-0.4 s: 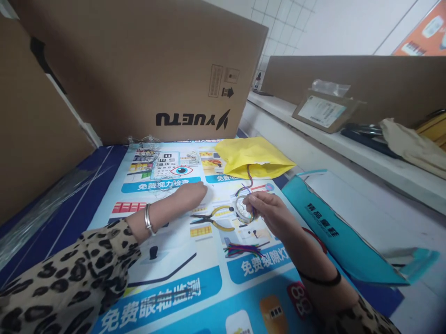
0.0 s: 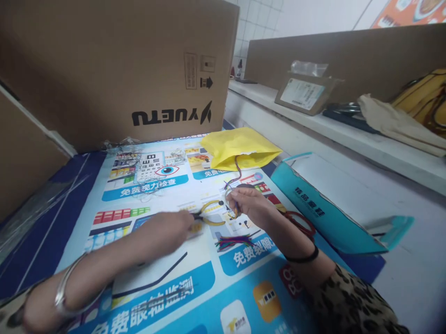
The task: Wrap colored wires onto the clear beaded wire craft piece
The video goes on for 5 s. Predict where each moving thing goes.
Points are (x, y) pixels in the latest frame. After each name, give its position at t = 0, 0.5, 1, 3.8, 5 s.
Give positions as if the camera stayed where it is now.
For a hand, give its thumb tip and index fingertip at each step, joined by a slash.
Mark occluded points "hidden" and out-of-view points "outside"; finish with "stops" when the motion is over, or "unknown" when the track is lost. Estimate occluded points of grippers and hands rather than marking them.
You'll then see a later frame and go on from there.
left hand: (189, 228)/(187, 234) (199, 227)/(220, 211) (188, 223)/(197, 224) (161, 203)/(163, 212) (143, 173)/(150, 174)
right hand: (232, 193)/(229, 202) (220, 220)/(220, 230) (227, 235)/(228, 243) (166, 208)/(162, 198) (174, 190)/(181, 195)

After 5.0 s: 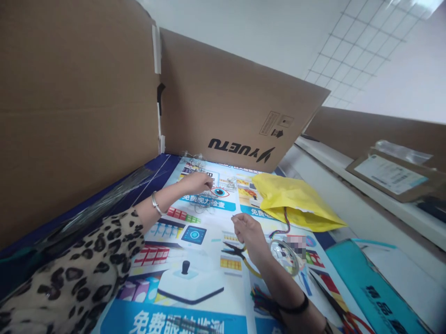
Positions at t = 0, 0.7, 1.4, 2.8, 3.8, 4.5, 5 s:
clear beaded wire craft piece: (229, 186) (229, 186) (229, 186) (223, 187) (249, 225) (242, 229) (242, 230)
left hand: (208, 188)/(210, 191) (207, 194)/(209, 197) (199, 190)/(199, 193) (200, 199)/(207, 202) (229, 223)/(232, 221) (229, 232)/(232, 227) (228, 230)/(231, 226)
right hand: (233, 217)/(234, 223) (234, 220)/(237, 227) (242, 193)/(240, 192) unknown

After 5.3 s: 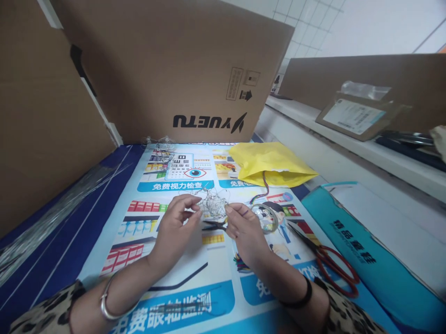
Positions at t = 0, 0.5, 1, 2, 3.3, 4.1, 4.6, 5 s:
clear beaded wire craft piece: (214, 206) (210, 198) (205, 196) (205, 197) (205, 195) (202, 196) (205, 197) (207, 197)
left hand: (199, 211)/(201, 201) (199, 207)/(202, 200) (196, 203)/(195, 197) (200, 210)/(202, 202) (199, 192)/(192, 192) (196, 193)/(189, 193) (197, 196)/(191, 196) (198, 199)/(193, 199)
right hand: (227, 207)/(229, 211) (218, 198)/(218, 201) (213, 194)/(215, 196) (213, 197)/(215, 198) (219, 195)/(215, 195) (206, 212)/(199, 211) (206, 215)/(198, 212) (206, 216)/(198, 210)

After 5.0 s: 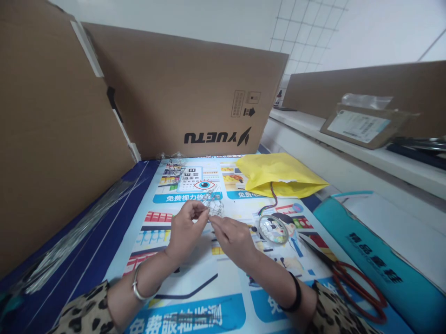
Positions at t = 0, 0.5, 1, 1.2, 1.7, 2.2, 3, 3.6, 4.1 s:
left hand: (207, 210)/(203, 209) (208, 215)/(206, 211) (209, 215)/(206, 211) (208, 214)/(205, 210) (207, 212)/(202, 209) (208, 211)/(202, 208) (211, 213)/(205, 211) (212, 219)/(210, 216) (212, 230)/(218, 212)
right hand: (215, 225)/(208, 220) (218, 223)/(210, 214) (221, 222)/(214, 214) (223, 221)/(218, 213) (230, 213)/(222, 207) (226, 212)/(227, 209) (219, 216)/(219, 221) (219, 219)/(214, 223) (220, 214)/(221, 224)

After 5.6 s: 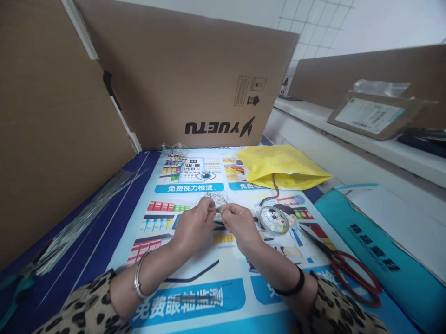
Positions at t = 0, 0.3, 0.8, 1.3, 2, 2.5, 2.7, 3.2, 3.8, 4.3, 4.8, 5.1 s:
clear beaded wire craft piece: (218, 205) (217, 204) (216, 205) (216, 208) (218, 212) (219, 213) (218, 210) (218, 216) (215, 214) (219, 219) stops
left hand: (212, 211)/(213, 208) (210, 214)/(210, 211) (207, 215)/(212, 213) (200, 220)/(206, 221) (215, 205)/(215, 215) (215, 218)/(216, 218) (211, 219)/(215, 220) (212, 216)/(212, 218) (218, 213)/(209, 213) (213, 215)/(219, 217) (209, 215)/(219, 218) (209, 214)/(216, 219)

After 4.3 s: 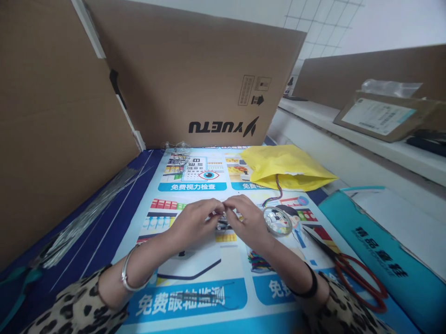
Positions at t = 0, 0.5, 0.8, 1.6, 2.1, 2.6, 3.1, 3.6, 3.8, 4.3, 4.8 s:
clear beaded wire craft piece: (222, 218) (221, 218) (221, 219) (218, 214) (219, 218) (215, 211) (214, 216) (213, 216) (211, 212) stops
left hand: (216, 214)/(222, 216) (212, 214)/(222, 217) (212, 213)/(219, 218) (198, 213)/(204, 218) (216, 207)/(214, 214) (214, 201)/(212, 208) (207, 210)/(216, 213) (206, 210)/(212, 215) (204, 210)/(209, 216) (205, 213)/(210, 218) (210, 211)/(207, 212)
right hand: (231, 207)/(222, 208) (226, 209)/(215, 210) (227, 212)/(221, 215) (234, 213)/(230, 215) (229, 212)/(225, 214) (224, 207)/(220, 209) (221, 214)/(219, 218) (220, 211)/(216, 215) (218, 209)/(212, 204) (217, 210)/(211, 212) (217, 216)/(214, 221)

